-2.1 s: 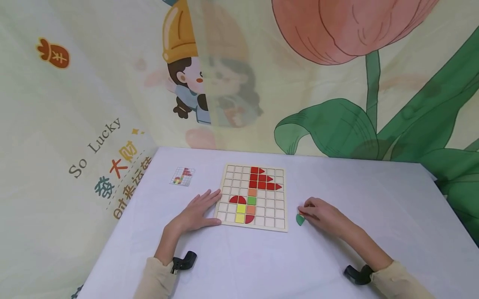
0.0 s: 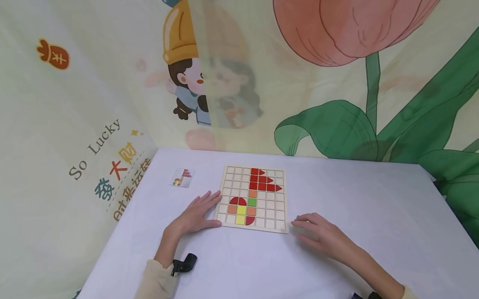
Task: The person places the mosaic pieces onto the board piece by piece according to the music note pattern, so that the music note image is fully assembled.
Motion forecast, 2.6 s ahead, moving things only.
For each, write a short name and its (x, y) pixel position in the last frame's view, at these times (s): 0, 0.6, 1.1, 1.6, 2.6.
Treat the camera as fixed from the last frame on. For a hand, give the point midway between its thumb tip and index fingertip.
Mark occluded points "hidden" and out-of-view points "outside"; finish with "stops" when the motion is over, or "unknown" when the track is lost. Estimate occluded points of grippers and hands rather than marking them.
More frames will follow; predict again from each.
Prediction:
right hand: (294, 232) (308, 234) (299, 227) (294, 222) unknown

